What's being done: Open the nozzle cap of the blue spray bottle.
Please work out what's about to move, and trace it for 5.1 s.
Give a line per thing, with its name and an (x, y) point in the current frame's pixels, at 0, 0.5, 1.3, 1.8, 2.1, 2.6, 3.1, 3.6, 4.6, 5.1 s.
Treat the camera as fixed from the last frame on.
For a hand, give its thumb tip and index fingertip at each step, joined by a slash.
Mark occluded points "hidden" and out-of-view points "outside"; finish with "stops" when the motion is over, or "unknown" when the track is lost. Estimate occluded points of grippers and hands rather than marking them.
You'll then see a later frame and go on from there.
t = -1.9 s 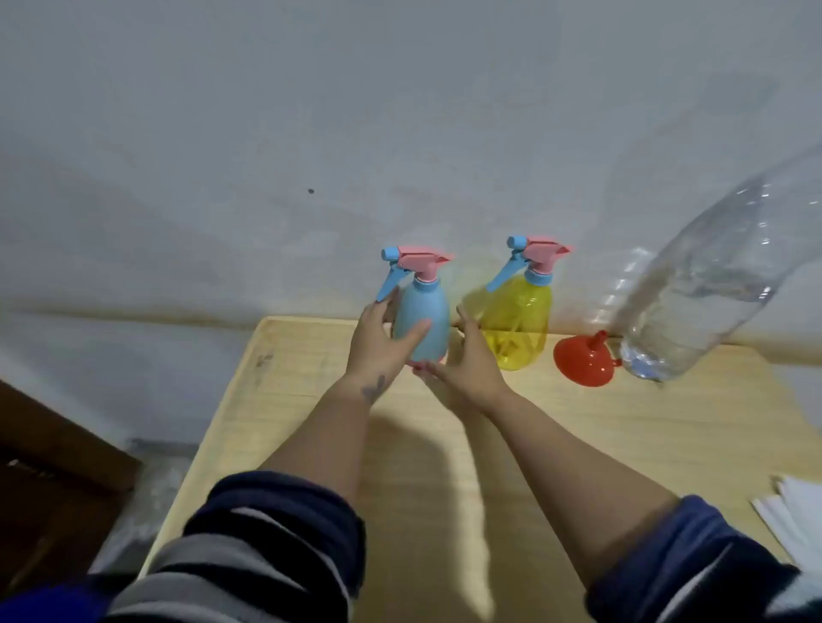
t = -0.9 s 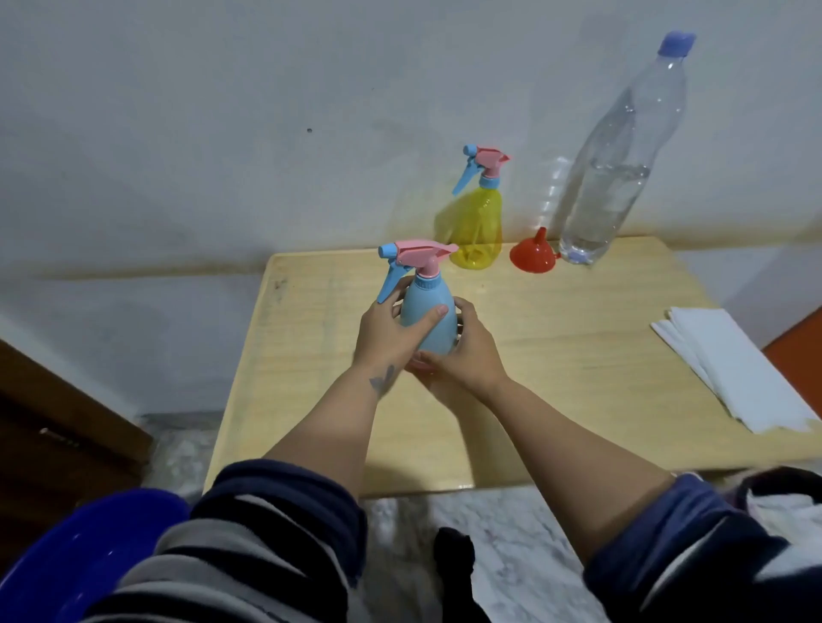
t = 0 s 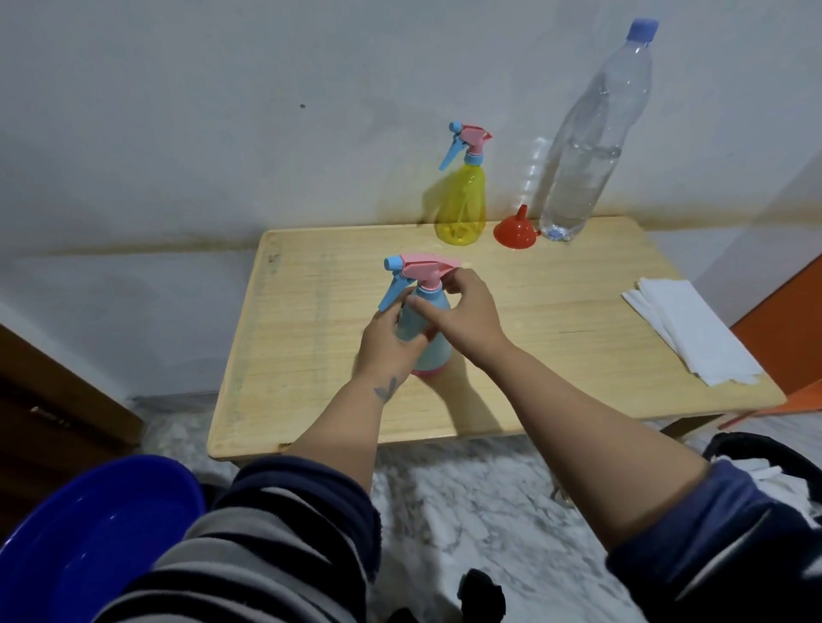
pink and blue spray nozzle: (425, 270) (427, 273) (435, 274) (437, 271) (435, 271) (438, 274) (427, 261) (422, 274) (470, 205) (515, 135)
left hand: (438, 322)/(419, 286) (440, 317)/(420, 288) (438, 355)/(418, 301) (441, 355)/(416, 304) (441, 356)/(417, 305) (426, 358)/(416, 305) (441, 357)/(418, 303) (436, 356)/(417, 317) (441, 355)/(417, 303) (444, 352)/(421, 300)
right hand: (410, 298)/(430, 284) (421, 294)/(427, 276) (425, 305)/(438, 269) (450, 307)/(432, 285) (450, 351)/(466, 303) (412, 292)/(446, 290) (413, 306)/(447, 294) (411, 298)/(440, 275) (450, 216)/(455, 210) (487, 158)/(488, 162)

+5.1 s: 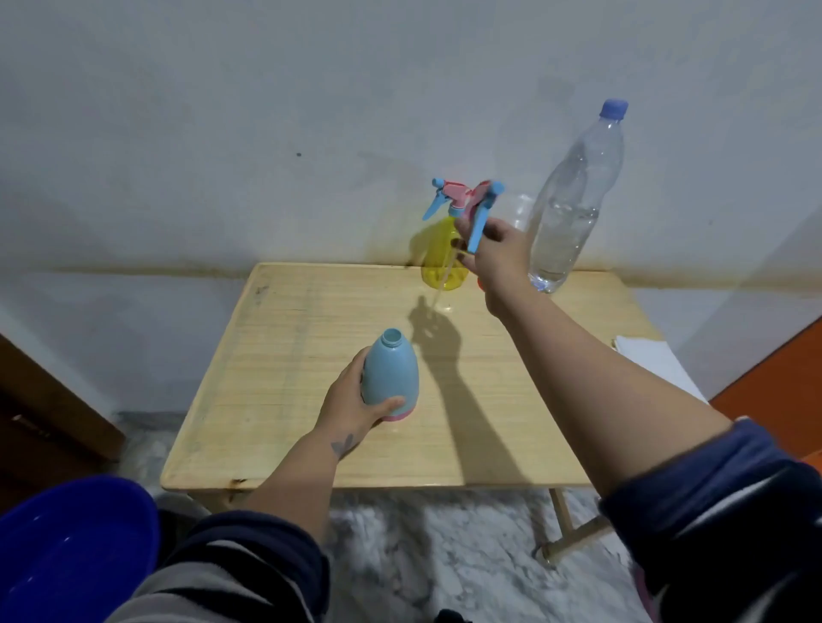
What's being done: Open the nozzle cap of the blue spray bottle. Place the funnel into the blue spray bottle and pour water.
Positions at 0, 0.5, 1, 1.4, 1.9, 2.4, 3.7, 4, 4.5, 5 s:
blue spray bottle body: (390, 376) (392, 372) (392, 373) (393, 373) (396, 367) (434, 351) (442, 350) (441, 352) stops
pink and blue spray nozzle: (478, 200) (397, 335) stops
red funnel: (499, 279) (499, 279) (499, 279) (499, 279) (500, 276) (495, 283) (491, 262) (476, 287) (458, 296) (452, 295)
left hand: (406, 399)/(386, 346) (409, 391)/(386, 340) (408, 393)/(386, 340) (413, 397)/(386, 343) (415, 386)/(379, 338) (452, 370)/(422, 323) (458, 371)/(433, 322) (457, 374)/(434, 326) (456, 375)/(430, 330) (430, 376)/(416, 323)
right hand: (454, 218)/(456, 221) (408, 336)/(413, 332) (431, 346)/(433, 326) (497, 336)/(502, 324) (497, 289)/(511, 267) (491, 296)/(506, 272) (488, 221)/(479, 280) (464, 250)/(480, 296) (446, 252)/(462, 307) (502, 260)/(488, 311)

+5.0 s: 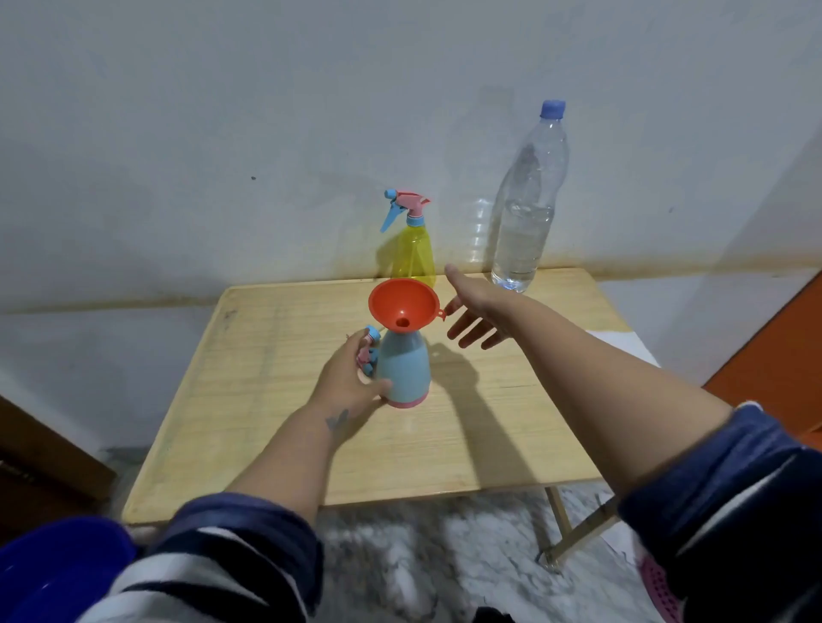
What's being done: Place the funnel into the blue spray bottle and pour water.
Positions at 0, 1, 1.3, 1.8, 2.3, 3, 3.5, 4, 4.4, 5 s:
large clear water bottle: (529, 206) (529, 206) (533, 195) (529, 205) (564, 274) (582, 317) stops
small blue bottle cap: (552, 109) (552, 109) (544, 112) (539, 118) (588, 157) (609, 196) (626, 201) (639, 197) (641, 196) (674, 142)
left hand: (390, 387)/(375, 334) (540, 244)/(501, 218) (551, 247)/(499, 220) (549, 257)/(501, 230) (582, 334)/(516, 291) (605, 378)/(527, 327) (619, 341)/(545, 294) (617, 345)/(554, 297) stops
right hand: (449, 265)/(444, 316) (562, 185)/(577, 167) (526, 186)/(560, 158) (518, 196)/(554, 165) (550, 264)/(599, 220) (575, 314)/(622, 260) (611, 187)/(624, 208) (637, 189)/(607, 173) (640, 191)/(629, 204) (654, 162)/(640, 148)

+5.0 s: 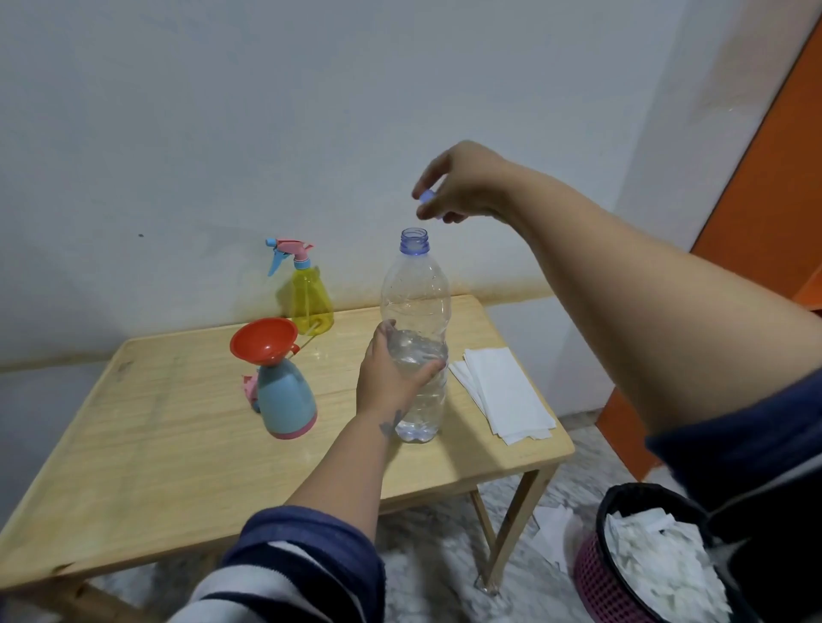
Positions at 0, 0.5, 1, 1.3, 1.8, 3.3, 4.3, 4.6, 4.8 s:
large clear water bottle: (415, 338) (416, 336) (415, 333) (415, 338) (419, 337) (418, 364) (423, 356) stops
small blue bottle cap: (428, 198) (459, 367) (452, 405) stops
left hand: (444, 359)/(396, 322) (443, 357)/(394, 318) (443, 358)/(393, 318) (445, 368)/(386, 324) (404, 403)/(366, 356) (296, 384)/(265, 367) stops
right hand: (420, 213)/(414, 202) (451, 373)/(457, 358) (454, 390)/(452, 376) (441, 326)/(435, 306) (390, 349)/(426, 316) (372, 368)/(342, 293) (381, 361)/(340, 295) stops

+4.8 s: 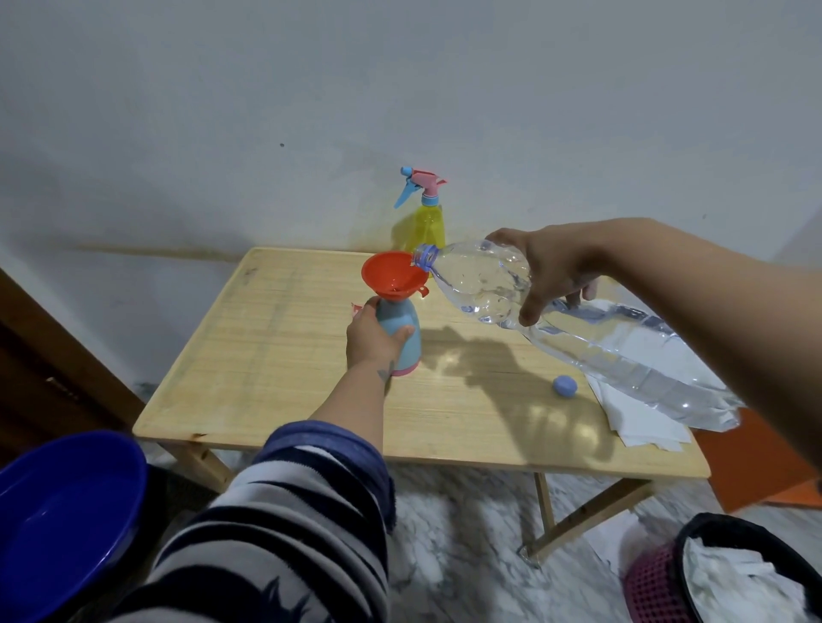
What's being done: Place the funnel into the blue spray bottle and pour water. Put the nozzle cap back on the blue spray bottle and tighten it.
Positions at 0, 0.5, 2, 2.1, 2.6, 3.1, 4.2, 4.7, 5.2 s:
blue spray bottle body: (399, 335) (400, 335) (397, 335) (397, 335) (399, 335) (398, 336) (349, 344) stops
red funnel: (394, 275) (394, 275) (394, 275) (394, 275) (394, 275) (391, 272) (392, 291) (404, 328) (407, 344)
large clear water bottle: (569, 329) (555, 330) (537, 266) (536, 266) (538, 259) stops
left hand: (410, 325)/(386, 301) (411, 325)/(386, 302) (411, 335)/(379, 306) (407, 346)/(365, 310) (410, 374)/(376, 332) (415, 331)/(378, 302) (355, 344)/(343, 308) (357, 347)/(338, 307) (356, 348)/(334, 306)
right hand: (528, 323)/(490, 241) (508, 326)/(480, 236) (502, 282)/(583, 214) (505, 285)/(586, 215) (485, 380)/(510, 341) (373, 291)/(408, 228) (392, 312)/(417, 263) (416, 338)/(421, 303) (379, 302)/(369, 301)

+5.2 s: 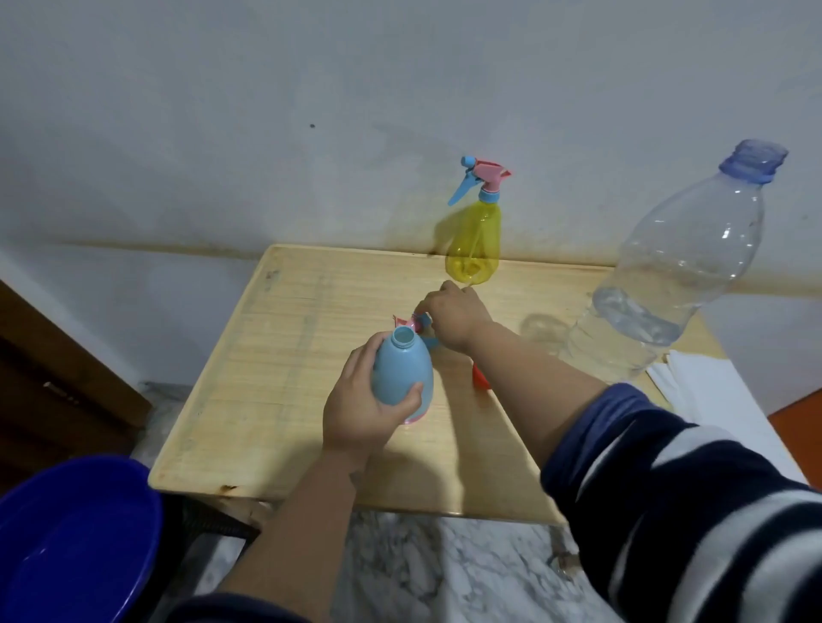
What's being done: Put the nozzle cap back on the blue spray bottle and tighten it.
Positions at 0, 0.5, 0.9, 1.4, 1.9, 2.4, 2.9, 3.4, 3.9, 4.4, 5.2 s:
pink and blue spray nozzle: (410, 324) (405, 305) (435, 160) (408, 184) (406, 315) (397, 319) (397, 310) (411, 308) (414, 309) (413, 307) (424, 303)
left hand: (419, 386)/(387, 331) (417, 386)/(388, 332) (419, 383)/(389, 332) (419, 381)/(388, 329) (418, 379)/(396, 333) (416, 378)/(390, 335) (420, 380)/(394, 332) (417, 384)/(391, 333) (419, 384)/(398, 336) (409, 377)/(396, 336) (428, 376)/(414, 328)
right hand: (431, 319)/(416, 315) (422, 293)/(413, 289) (432, 189)/(433, 178) (402, 204)/(398, 191) (407, 335)/(399, 316) (391, 338)/(407, 325) (393, 346)/(417, 337) (387, 341)/(406, 314) (402, 338)/(404, 319) (395, 336)/(395, 323) (405, 331)/(410, 318)

